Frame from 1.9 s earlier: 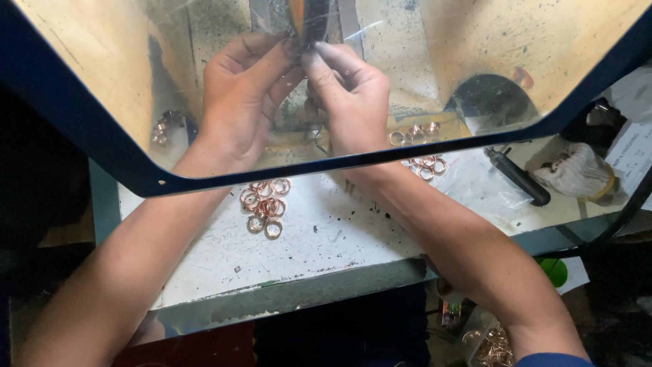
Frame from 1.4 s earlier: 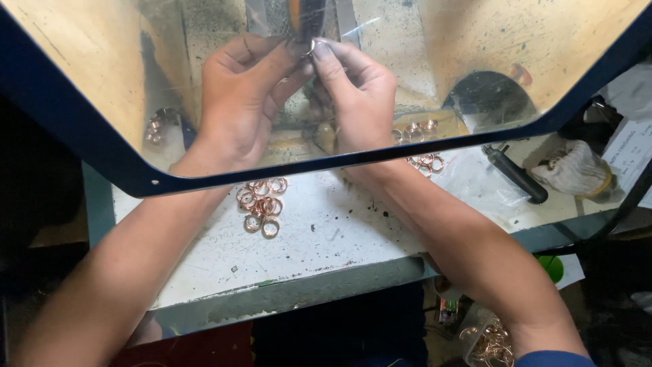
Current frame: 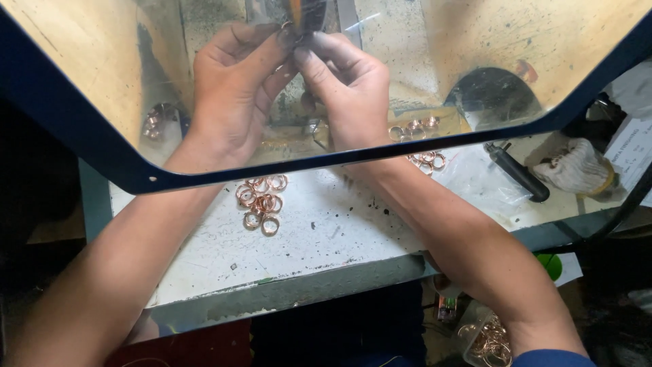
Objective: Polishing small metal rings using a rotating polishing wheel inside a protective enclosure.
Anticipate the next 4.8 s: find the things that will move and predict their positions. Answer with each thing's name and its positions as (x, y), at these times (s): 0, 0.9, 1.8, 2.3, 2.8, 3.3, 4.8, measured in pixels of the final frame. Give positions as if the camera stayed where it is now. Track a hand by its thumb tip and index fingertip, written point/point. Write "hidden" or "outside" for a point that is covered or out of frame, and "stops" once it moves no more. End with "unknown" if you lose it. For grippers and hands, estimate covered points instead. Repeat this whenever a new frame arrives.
rose-gold metal ring: (292, 34) (301, 64) (298, 40) (302, 56) (312, 46) (316, 42) (311, 57)
left hand: (287, 40)/(274, 27) (288, 77)/(288, 52) (287, 40)/(287, 37) (291, 71)/(292, 42) (303, 50)/(296, 40) (313, 47)/(291, 52) (303, 82)/(301, 45)
right hand: (300, 49)/(294, 36) (307, 77)/(314, 45) (306, 48)/(294, 41) (311, 72)/(302, 51) (318, 48)/(308, 46) (324, 43)/(317, 39) (316, 75)/(307, 54)

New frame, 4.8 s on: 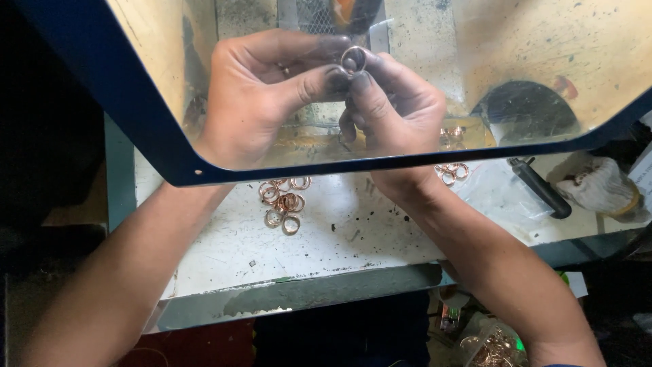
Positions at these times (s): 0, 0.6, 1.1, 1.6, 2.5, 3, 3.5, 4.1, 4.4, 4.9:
rose-gold metal ring: (354, 59) (334, 37) (350, 65) (333, 40) (341, 53) (341, 50) (339, 51) (310, 33) (315, 40) (316, 41)
left hand: (345, 83)/(346, 46) (332, 43)/(321, 21) (339, 80)/(344, 44) (326, 35)/(321, 33) (331, 57)/(319, 54) (335, 57)/(327, 38) (334, 59)/(328, 40) (307, 49)/(304, 17) (311, 55)/(307, 23) (313, 58)/(301, 13)
right hand: (357, 78)/(346, 56) (341, 46)/(326, 43) (352, 80)/(345, 59) (342, 46)/(328, 37) (350, 59)/(337, 50) (349, 58)/(337, 49) (346, 61)/(336, 52) (354, 80)/(360, 47) (344, 103)/(343, 70) (338, 88)/(353, 46)

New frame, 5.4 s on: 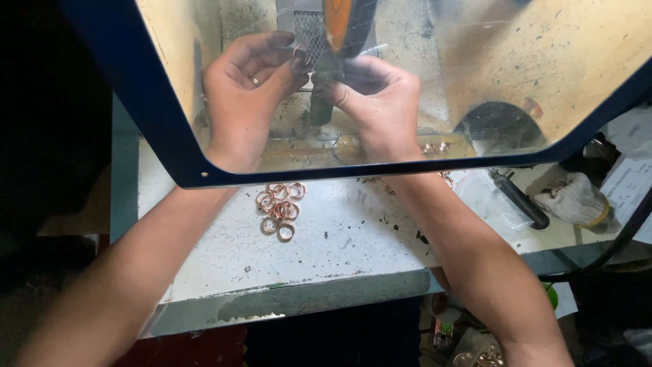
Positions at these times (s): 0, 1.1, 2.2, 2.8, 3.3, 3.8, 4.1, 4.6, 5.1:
rose-gold metal ring: (301, 57) (317, 70) (336, 79) (344, 80) (339, 68) (336, 66) (334, 61) (343, 81) (347, 75)
green polishing compound bar: (324, 94) (351, 105) hidden hidden hidden hidden hidden hidden hidden
left hand: (304, 63)/(290, 39) (324, 87)/(313, 50) (307, 77)/(324, 61) (334, 93)/(327, 72) (332, 65)/(305, 55) (329, 64)/(300, 52) (329, 60)/(299, 49) (335, 86)/(304, 85) (338, 77)/(298, 73)
right hand: (319, 88)/(327, 64) (358, 110)/(346, 92) (335, 102)/(333, 81) (350, 86)/(343, 73) (339, 74)/(335, 64) (337, 73)/(333, 61) (335, 70)/(331, 57) (348, 87)/(347, 73) (345, 88)/(345, 77)

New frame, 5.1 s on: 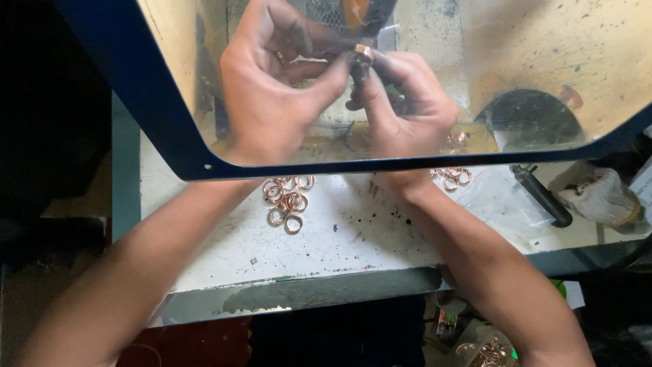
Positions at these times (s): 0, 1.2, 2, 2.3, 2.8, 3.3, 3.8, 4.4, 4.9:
rose-gold metal ring: (364, 53) (349, 43) (358, 58) (366, 50) (354, 47) (347, 35) (358, 68) (362, 49) (353, 43)
left hand: (353, 55)/(309, 50) (346, 44)/(327, 18) (350, 52)/(320, 41) (354, 49)/(322, 38) (349, 41)/(314, 49) (344, 37)/(323, 28) (355, 62)/(356, 46) (358, 44)/(364, 50) (345, 45)/(354, 53)
right hand: (360, 68)/(361, 55) (352, 44)/(354, 44) (356, 73)/(365, 58) (361, 69)/(369, 58) (351, 52)/(355, 49) (345, 53)/(350, 46) (347, 77)/(364, 66) (358, 61)/(368, 51) (353, 52)/(359, 49)

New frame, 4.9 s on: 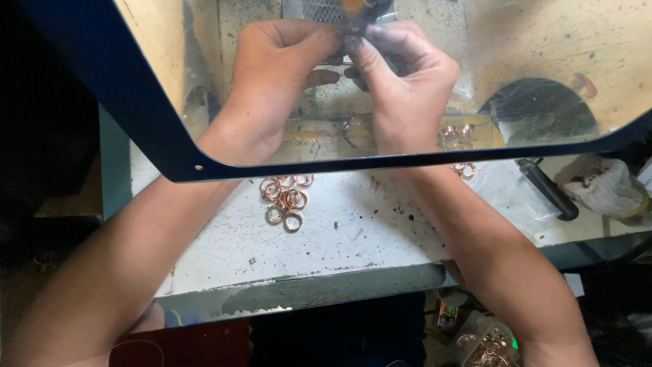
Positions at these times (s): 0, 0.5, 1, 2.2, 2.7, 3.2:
rose-gold metal ring: (351, 31) (355, 38) (366, 55) (354, 31) (361, 47) (360, 35)
left hand: (343, 33)/(352, 41) (350, 42)/(348, 35) (361, 49)/(361, 32) (350, 26)/(346, 36) (360, 42)/(356, 26) (347, 28)/(351, 26)
right hand: (351, 40)/(358, 37) (356, 56)/(361, 47) (366, 68)/(375, 55) (349, 43)/(355, 34) (361, 61)/(363, 52) (352, 47)/(360, 33)

